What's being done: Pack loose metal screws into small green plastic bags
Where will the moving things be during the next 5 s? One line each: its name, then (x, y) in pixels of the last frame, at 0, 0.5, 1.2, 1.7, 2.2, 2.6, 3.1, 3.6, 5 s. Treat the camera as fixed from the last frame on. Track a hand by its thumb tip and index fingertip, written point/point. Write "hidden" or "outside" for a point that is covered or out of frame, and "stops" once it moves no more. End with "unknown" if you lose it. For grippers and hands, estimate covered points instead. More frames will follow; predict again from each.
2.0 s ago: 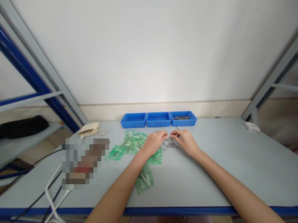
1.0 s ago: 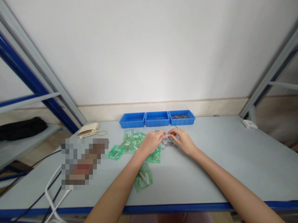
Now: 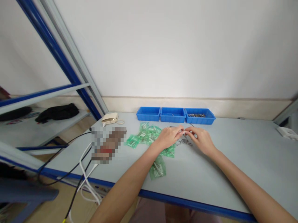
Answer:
small white plastic piece: (183, 131) (182, 132) (183, 132) (183, 132) (183, 131) (183, 131) (167, 117) (172, 123) hidden
metal screw: (185, 131) (184, 132) (184, 132) (184, 133) (184, 132) (185, 131) (173, 113) hidden hidden
left hand: (183, 133)/(182, 132) (182, 132)/(179, 134) (182, 133)/(180, 135) (182, 133)/(180, 135) (181, 132)/(180, 133) (183, 133)/(180, 134) (168, 119)/(167, 127) (172, 123)/(170, 129) (173, 127)/(171, 130)
right hand: (185, 132)/(184, 134) (184, 134)/(183, 134) (184, 134)/(183, 135) (185, 134)/(183, 135) (185, 134)/(184, 136) (186, 132)/(185, 137) (175, 113)/(175, 116) (181, 137)/(180, 136) (182, 136)/(181, 137)

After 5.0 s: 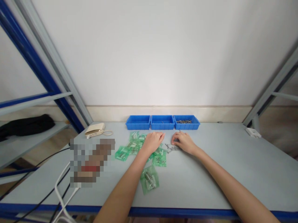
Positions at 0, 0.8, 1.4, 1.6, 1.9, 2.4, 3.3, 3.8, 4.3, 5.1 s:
left hand: (165, 135)/(163, 138) (170, 138)/(170, 138) (171, 138)/(169, 140) (172, 139)/(171, 138) (170, 137)/(170, 140) (171, 138)/(170, 141) (173, 140)/(171, 139) stops
right hand: (173, 143)/(172, 144) (172, 138)/(171, 139) (173, 138)/(171, 137) (174, 137)/(172, 138) (173, 138)/(171, 137) (174, 138)/(171, 138) (174, 138)/(172, 140) (173, 139)/(172, 143) (174, 139)/(172, 140) (173, 140)/(171, 140)

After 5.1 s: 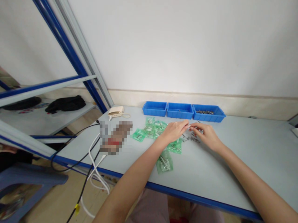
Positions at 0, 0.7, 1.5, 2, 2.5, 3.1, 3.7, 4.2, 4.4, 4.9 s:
metal screw: (190, 127) (188, 159) (206, 163) (205, 154) (190, 126) (191, 128) stops
right hand: (191, 128)/(188, 128) (188, 137)/(188, 135) (213, 164)/(205, 163) (212, 152)/(210, 154) (192, 124)/(194, 124) (193, 129)/(192, 128) (193, 129)/(191, 128) (192, 130)/(191, 129) (193, 129)/(192, 129) (195, 128)/(193, 128)

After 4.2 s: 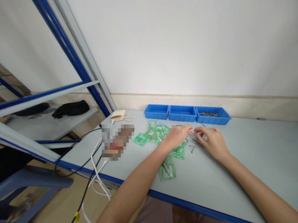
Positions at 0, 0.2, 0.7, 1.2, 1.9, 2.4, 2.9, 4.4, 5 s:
small white plastic piece: (192, 129) (193, 131) (195, 130) (194, 131) (195, 131) (188, 125) (180, 117) (184, 123) (185, 123)
metal screw: (194, 131) (195, 131) (196, 130) (195, 131) (197, 131) (190, 126) (184, 116) (181, 112) (181, 112)
left hand: (192, 131)/(191, 131) (194, 133)/(192, 132) (195, 133)/(193, 131) (194, 132)/(191, 133) (195, 133)/(191, 132) (188, 125)/(183, 131) (180, 118)/(176, 124) (185, 124)/(182, 125) (186, 124)/(184, 123)
right hand: (195, 133)/(194, 132) (197, 132)/(195, 132) (198, 132)/(196, 131) (195, 133)/(194, 133) (196, 132)/(195, 133) (191, 126)/(190, 127) (185, 116)/(185, 115) (186, 125)/(185, 125) (187, 123)/(185, 125)

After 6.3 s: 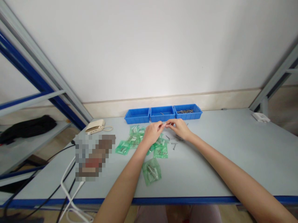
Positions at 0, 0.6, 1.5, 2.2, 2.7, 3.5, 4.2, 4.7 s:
small white plastic piece: (164, 124) (165, 124) (161, 120) hidden hidden (172, 129) (171, 130) (170, 127)
metal screw: hidden hidden hidden hidden (178, 132) (174, 129) stops
left hand: (165, 125)/(163, 128) (165, 125)/(164, 129) (160, 120)/(159, 130) (165, 126)/(163, 133) (166, 126)/(163, 133) (171, 133)/(171, 133) (171, 130)/(171, 130) (171, 129)/(170, 132)
right hand: (166, 125)/(164, 126) (166, 125)/(165, 127) (175, 118)/(176, 119) (179, 131)/(180, 129) (178, 132)/(178, 131) (173, 129)/(173, 129) stops

